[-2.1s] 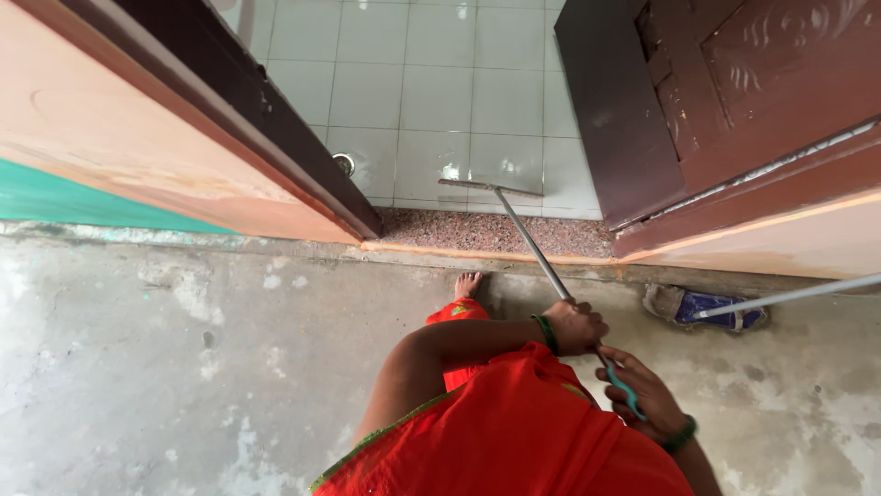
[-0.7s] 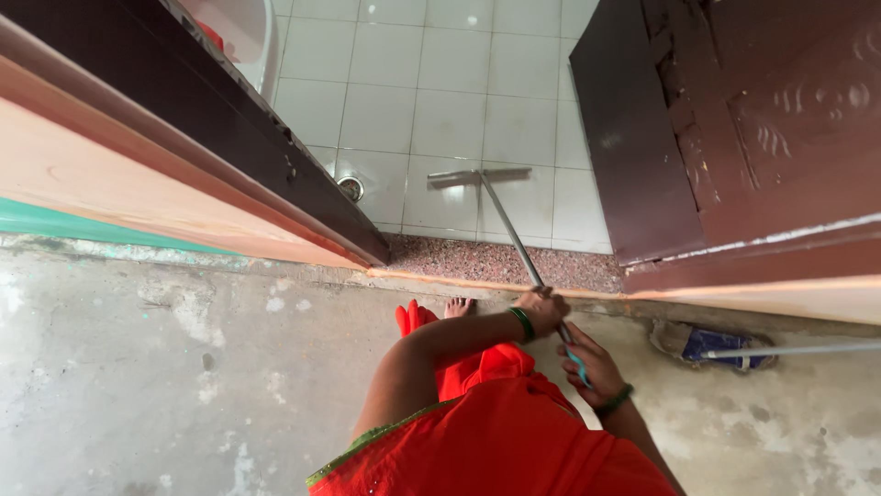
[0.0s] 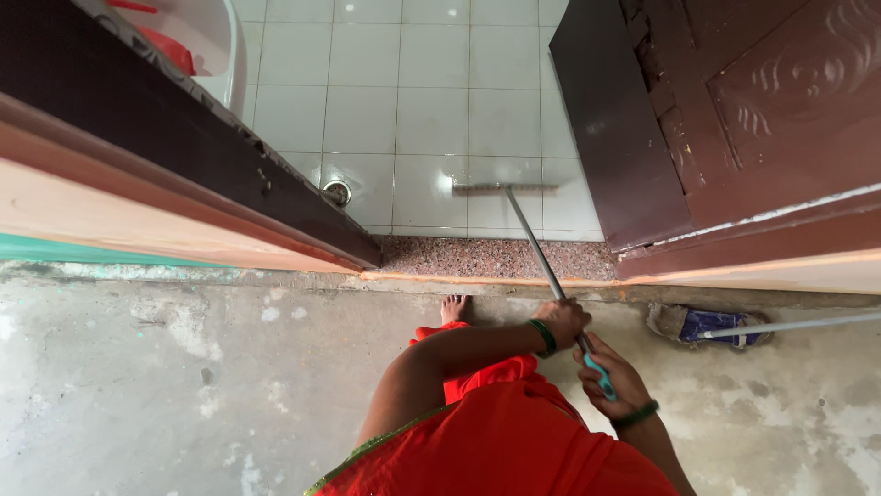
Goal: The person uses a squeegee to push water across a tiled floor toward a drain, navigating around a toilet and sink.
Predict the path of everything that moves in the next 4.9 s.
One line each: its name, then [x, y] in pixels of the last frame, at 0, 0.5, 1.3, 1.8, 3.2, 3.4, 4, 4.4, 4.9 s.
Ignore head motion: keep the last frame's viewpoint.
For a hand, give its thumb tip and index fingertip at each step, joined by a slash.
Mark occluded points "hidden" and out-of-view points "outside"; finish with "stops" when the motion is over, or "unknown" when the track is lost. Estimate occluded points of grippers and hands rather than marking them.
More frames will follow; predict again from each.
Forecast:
metal floor squeegee with teal grip: [535, 248] [494, 170] [479, 270] [461, 178] [504, 83] [506, 62] outside outside outside
left hand: [578, 336]/[578, 326] [521, 242]/[523, 236] [507, 335]/[511, 321] [472, 242]/[480, 226] [540, 172]/[542, 153] [541, 139]/[544, 118] [510, 26]/[518, 8] outside outside
right hand: [593, 355]/[582, 333] [518, 257]/[516, 239] [514, 344]/[508, 321] [471, 247]/[475, 233] [545, 157]/[538, 145] [545, 122]/[537, 114] [512, 11]/[506, 7] outside outside

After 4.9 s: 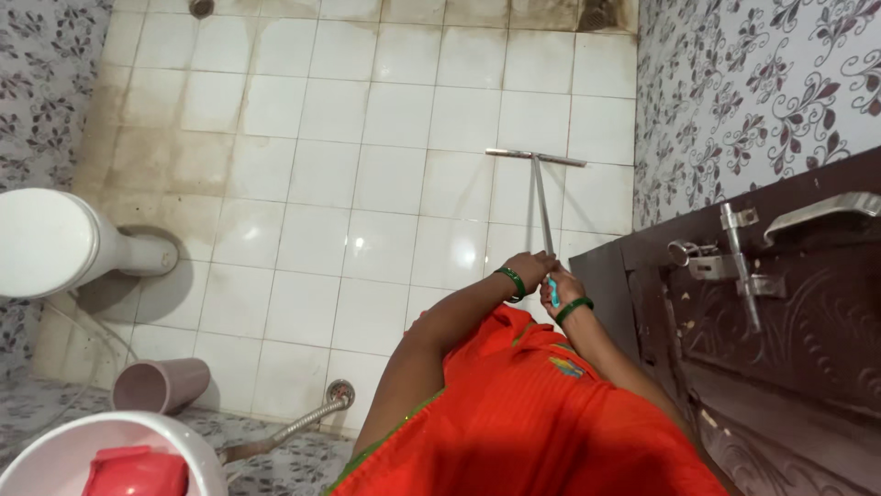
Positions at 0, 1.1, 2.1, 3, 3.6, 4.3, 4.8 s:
metal floor squeegee with teal grip: [544, 214] [548, 18] [535, 220] [486, 46] [501, 191] [429, 203] [433, 209]
left hand: [543, 284]/[559, 267] [544, 80]/[554, 73] [582, 287]/[585, 278] [502, 119]/[514, 103] [556, 273]/[557, 259] [486, 253]/[484, 242] [503, 268]/[497, 251]
right hand: [550, 270]/[545, 268] [552, 62]/[545, 70] [595, 286]/[593, 284] [510, 98]/[504, 101] [554, 266]/[545, 268] [484, 256]/[477, 253] [507, 271]/[503, 262]

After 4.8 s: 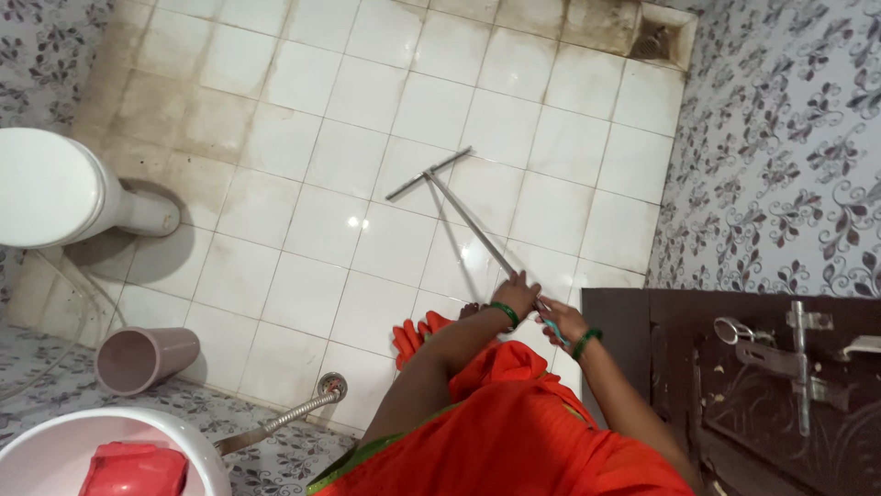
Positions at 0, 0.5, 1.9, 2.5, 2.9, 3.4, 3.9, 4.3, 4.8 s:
metal floor squeegee with teal grip: [476, 230] [558, 354] [589, 268] [547, 416] [518, 407] [425, 334] [484, 408] outside [469, 458]
left hand: [540, 306]/[535, 286] [595, 484]/[607, 459] [572, 363]/[586, 346] outside outside/[551, 491] [463, 402]/[465, 383] outside/[528, 488] outside outside
right hand: [543, 310]/[538, 297] [605, 483]/[601, 459] [581, 359]/[579, 343] outside outside/[558, 493] [465, 423]/[464, 396] outside outside outside

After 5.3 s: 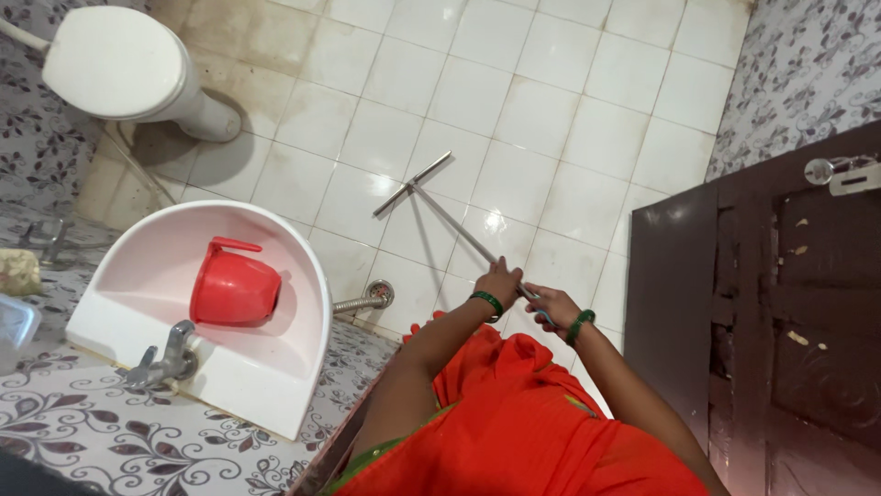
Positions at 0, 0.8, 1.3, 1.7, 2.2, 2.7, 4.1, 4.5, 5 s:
metal floor squeegee with teal grip: [464, 234] [616, 361] [611, 300] [596, 284] [599, 379] [602, 369] outside outside outside
left hand: [522, 292]/[515, 277] [663, 459]/[668, 429] [626, 380]/[633, 360] [596, 346]/[601, 330] [616, 472]/[620, 447] [624, 402]/[614, 398] outside outside outside
right hand: [532, 302]/[524, 285] [686, 471]/[671, 447] [639, 389]/[635, 370] [589, 388]/[614, 355] [629, 491]/[625, 488] [643, 464]/[624, 475] outside outside outside

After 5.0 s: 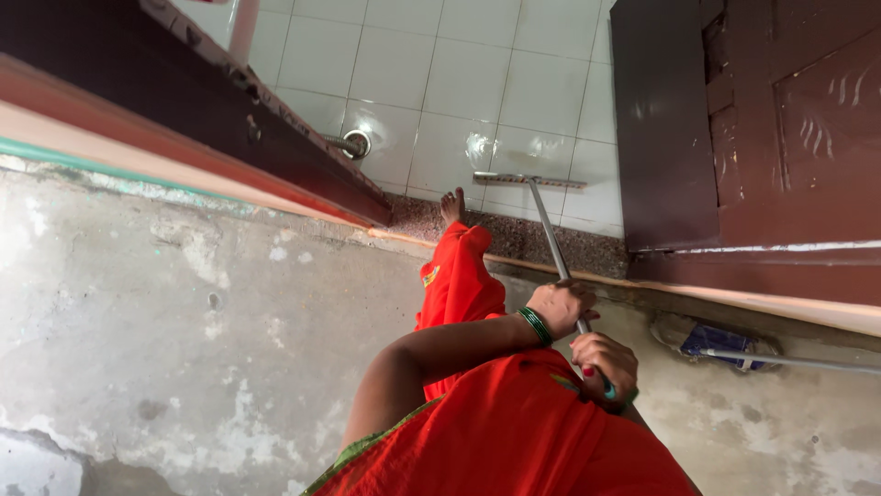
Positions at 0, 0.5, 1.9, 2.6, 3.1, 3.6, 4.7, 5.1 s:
metal floor squeegee with teal grip: [552, 244] [526, 99] outside outside outside outside outside outside
left hand: [594, 316]/[586, 304] [559, 179]/[550, 175] outside outside outside outside outside outside
right hand: [585, 362]/[587, 368] [539, 182]/[539, 198] outside outside outside outside outside outside

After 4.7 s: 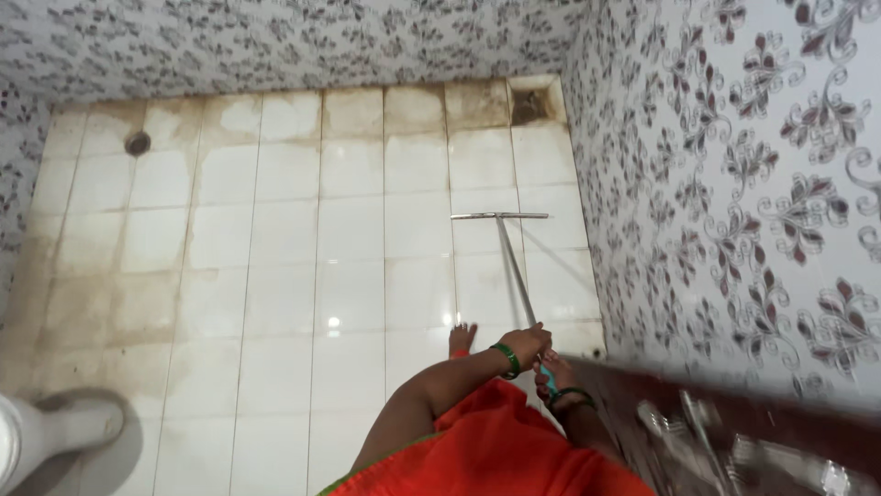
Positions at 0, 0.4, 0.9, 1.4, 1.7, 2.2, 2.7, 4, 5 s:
metal floor squeegee with teal grip: [518, 278] [487, 160] [541, 258] [532, 401] [469, 364] [357, 270] [436, 326] [267, 369] outside
left hand: [538, 362]/[546, 349] [503, 215]/[509, 206] [551, 342]/[554, 334] outside/[585, 490] [539, 452]/[537, 440] [415, 320]/[413, 303] [493, 408]/[490, 385] [338, 408]/[332, 390] outside
right hand: [540, 353]/[536, 340] [505, 212]/[500, 217] [553, 329]/[543, 336] outside [542, 460]/[530, 444] [414, 323]/[414, 308] [495, 409]/[493, 392] [340, 417]/[338, 399] outside

